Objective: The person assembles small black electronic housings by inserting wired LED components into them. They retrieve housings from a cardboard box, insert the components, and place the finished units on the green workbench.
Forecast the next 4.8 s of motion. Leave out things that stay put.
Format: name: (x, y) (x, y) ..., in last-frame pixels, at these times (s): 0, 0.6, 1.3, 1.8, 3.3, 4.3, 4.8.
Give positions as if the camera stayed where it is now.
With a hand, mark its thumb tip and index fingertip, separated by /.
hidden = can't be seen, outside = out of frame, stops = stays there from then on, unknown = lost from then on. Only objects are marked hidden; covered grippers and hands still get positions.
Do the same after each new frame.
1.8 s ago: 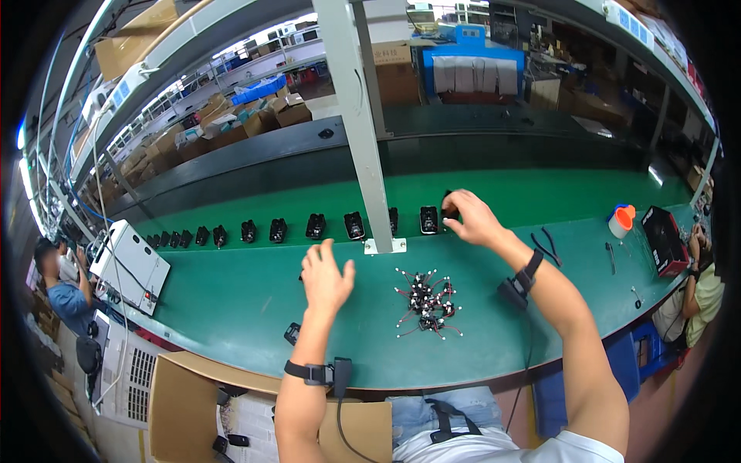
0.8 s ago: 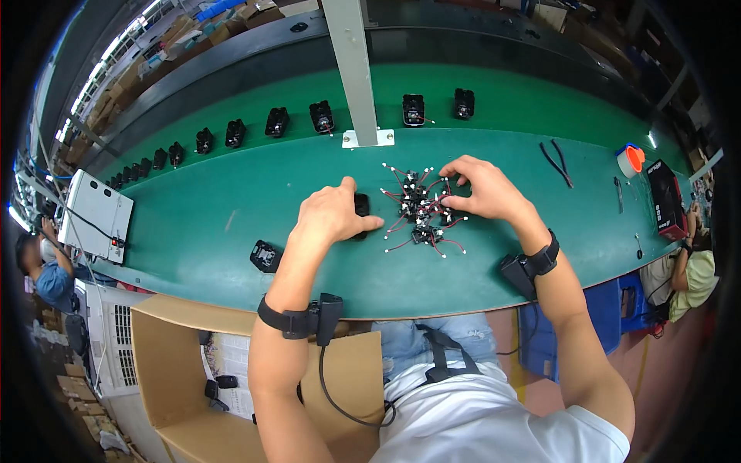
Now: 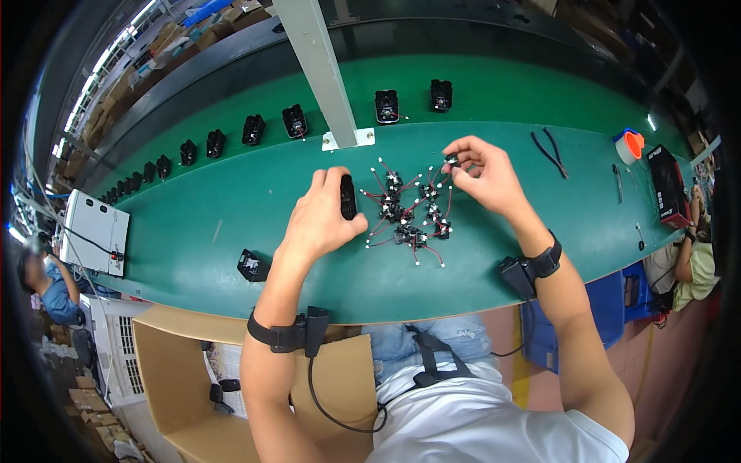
black plastic housing: (347, 197) (396, 195) (395, 197) (412, 203) (463, 100) (455, 101) (455, 101)
black plastic housing: (252, 265) (252, 265) (252, 265) (252, 265) (259, 261) (409, 193) (409, 198)
wired LED component: (452, 161) (429, 185) (415, 211) (423, 218) hidden hidden hidden
left hand: (355, 220)/(344, 173) (412, 229)/(396, 167) (413, 227)/(405, 158) (424, 238)/(419, 164) (270, 273)/(244, 228) (428, 209)/(414, 165) (428, 207)/(420, 192)
right hand: (456, 172)/(448, 155) (435, 191)/(435, 186) (424, 215)/(426, 205) (432, 223)/(430, 214) (467, 115)/(463, 97) (446, 170)/(446, 169) (441, 189)/(440, 180)

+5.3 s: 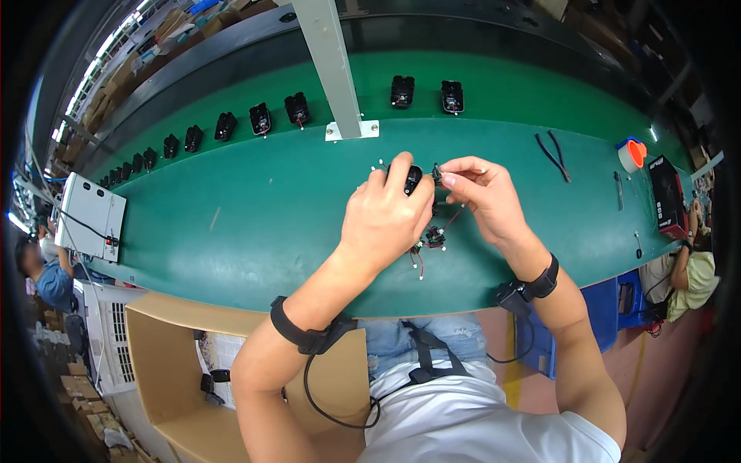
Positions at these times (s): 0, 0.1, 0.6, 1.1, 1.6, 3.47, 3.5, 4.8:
black plastic housing: (411, 185) (409, 187) (418, 198) (426, 201) (435, 191) (470, 204) (469, 203) (468, 100)
wired LED component: (438, 175) (438, 178) (437, 193) (442, 203) (447, 206) hidden hidden hidden
left hand: (423, 197)/(422, 183) (422, 199)/(424, 186) (421, 224)/(417, 154) (430, 230)/(436, 170) (415, 181)/(429, 167) (442, 175)/(420, 203) (440, 174)/(418, 203) (264, 362)/(240, 353)
right hand: (445, 177)/(441, 169) (447, 175)/(441, 168) (446, 195)/(448, 181) (453, 204)/(456, 185) (450, 208)/(460, 198) (492, 204)/(466, 184) (491, 204)/(466, 185) (471, 115)/(466, 99)

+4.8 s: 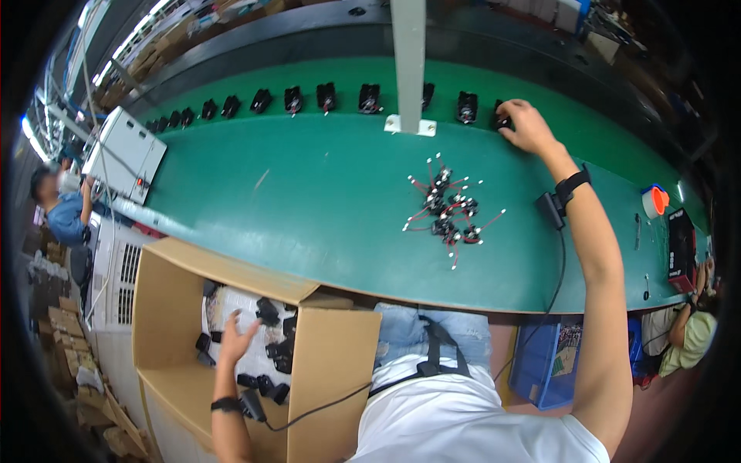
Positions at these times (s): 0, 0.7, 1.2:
wired LED component: hidden (454, 176) (489, 162)
left hand: (257, 325)/(237, 311) (289, 304)/(272, 294) (201, 251)/(203, 236)
right hand: (504, 130)/(502, 114) (448, 185)/(443, 170) (489, 168)/(488, 157)

